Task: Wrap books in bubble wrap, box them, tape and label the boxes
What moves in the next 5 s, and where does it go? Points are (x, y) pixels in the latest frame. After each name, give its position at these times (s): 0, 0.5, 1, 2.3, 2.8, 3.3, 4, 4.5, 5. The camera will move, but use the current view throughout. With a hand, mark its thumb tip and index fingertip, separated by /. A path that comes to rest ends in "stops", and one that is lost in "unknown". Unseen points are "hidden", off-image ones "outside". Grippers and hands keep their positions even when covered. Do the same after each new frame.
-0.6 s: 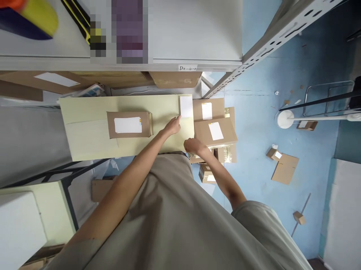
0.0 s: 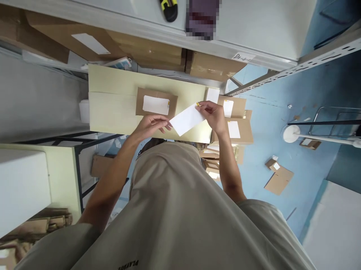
white adhesive label: (187, 119) (141, 123) (109, 125) (91, 140) (92, 133) (98, 128) (106, 121) (105, 114) (125, 113)
left hand: (170, 123)/(170, 124) (119, 128)/(125, 129) (88, 132)/(97, 132) (91, 140)/(98, 139) unknown
right hand: (196, 107)/(196, 106) (148, 109)/(155, 107) (113, 111)/(125, 107) (91, 138)/(94, 141) (100, 144)/(106, 145) (103, 140)/(108, 142) (106, 140)/(106, 139) (105, 129)/(104, 126) (133, 122)/(132, 124)

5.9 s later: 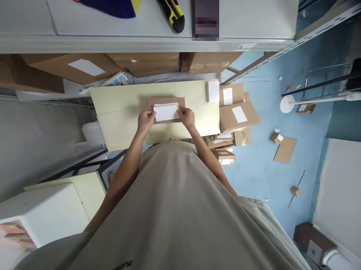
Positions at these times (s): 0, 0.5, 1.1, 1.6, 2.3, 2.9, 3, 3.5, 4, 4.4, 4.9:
right hand: (178, 110)/(178, 114) (180, 109)/(179, 111) (179, 109)/(180, 112) (165, 117)/(162, 110) (167, 117)/(159, 107) (167, 121)/(158, 113) (164, 119)/(157, 109) (181, 128)/(176, 115) (172, 122)/(170, 109) (169, 123)/(169, 110) (184, 119)/(190, 108)

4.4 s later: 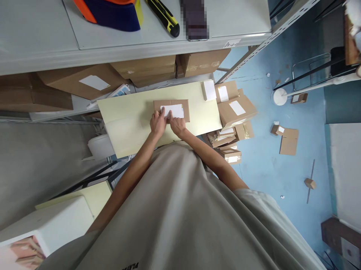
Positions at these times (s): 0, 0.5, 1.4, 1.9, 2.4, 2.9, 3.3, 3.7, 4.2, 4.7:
small taped cardboard box: (171, 111) (171, 111) (171, 111) (172, 111) (175, 115) (194, 129) (220, 154) (246, 160) (254, 156) (254, 161)
white adhesive label: (173, 111) (173, 111) (173, 111) (171, 111) (183, 115) (197, 121) (224, 146) (248, 154) hidden hidden
left hand: (167, 117)/(165, 108) (162, 119)/(160, 110) (141, 124)/(135, 117) (158, 129)/(157, 120) (162, 120)/(160, 121) (175, 130)/(175, 127) (205, 150)/(204, 148) (233, 161)/(230, 160) (248, 164)/(241, 157) (222, 162)/(218, 157)
right hand: (173, 121)/(171, 109) (187, 116)/(191, 106) (189, 123)/(191, 119) (186, 123)/(186, 119) (192, 115)/(192, 114) (208, 141)/(205, 137) (232, 162)/(228, 158) (251, 162)/(248, 160) (261, 157)/(260, 154) (245, 152)/(239, 149)

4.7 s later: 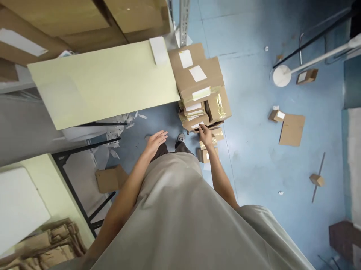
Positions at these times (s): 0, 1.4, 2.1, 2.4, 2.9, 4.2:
small pink picture book: hidden outside outside outside outside (5, 85)
left hand: (165, 136)/(165, 132) outside outside outside outside outside
right hand: (199, 126)/(197, 125) outside outside outside outside outside/(10, 81)

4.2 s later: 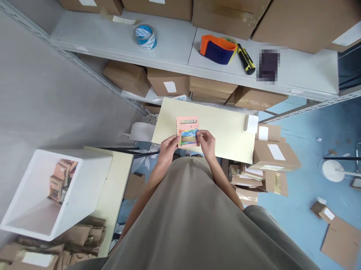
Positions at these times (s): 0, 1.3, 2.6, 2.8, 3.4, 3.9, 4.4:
small pink picture book: (188, 131) (185, 122) (187, 119) (186, 124) (183, 122) (181, 128) (192, 131)
left hand: (181, 137)/(182, 135) (180, 133)/(182, 132) (190, 134)/(190, 130) (179, 129)/(178, 126) (178, 133)/(180, 133) (172, 130)/(173, 129) (189, 145)/(191, 143)
right hand: (197, 132)/(197, 134) (189, 126)/(190, 121) (187, 127)/(187, 130) (191, 125)/(190, 131) (182, 133)/(182, 126) (188, 130)/(186, 134) (185, 133)/(184, 134)

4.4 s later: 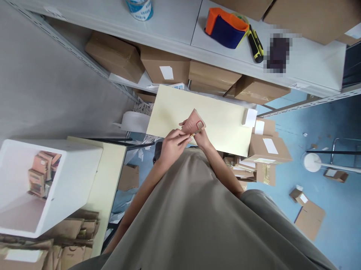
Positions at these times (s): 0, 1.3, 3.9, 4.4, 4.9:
small pink picture book: (193, 123) (172, 132) hidden hidden hidden
left hand: (191, 139)/(193, 136) (162, 137)/(162, 132) (157, 131)/(157, 129) (162, 133)/(161, 132) (158, 132)/(158, 133)
right hand: (187, 126)/(184, 126) (183, 131)/(180, 131) (161, 123)/(162, 123) (167, 126)/(167, 125) (163, 124)/(163, 123)

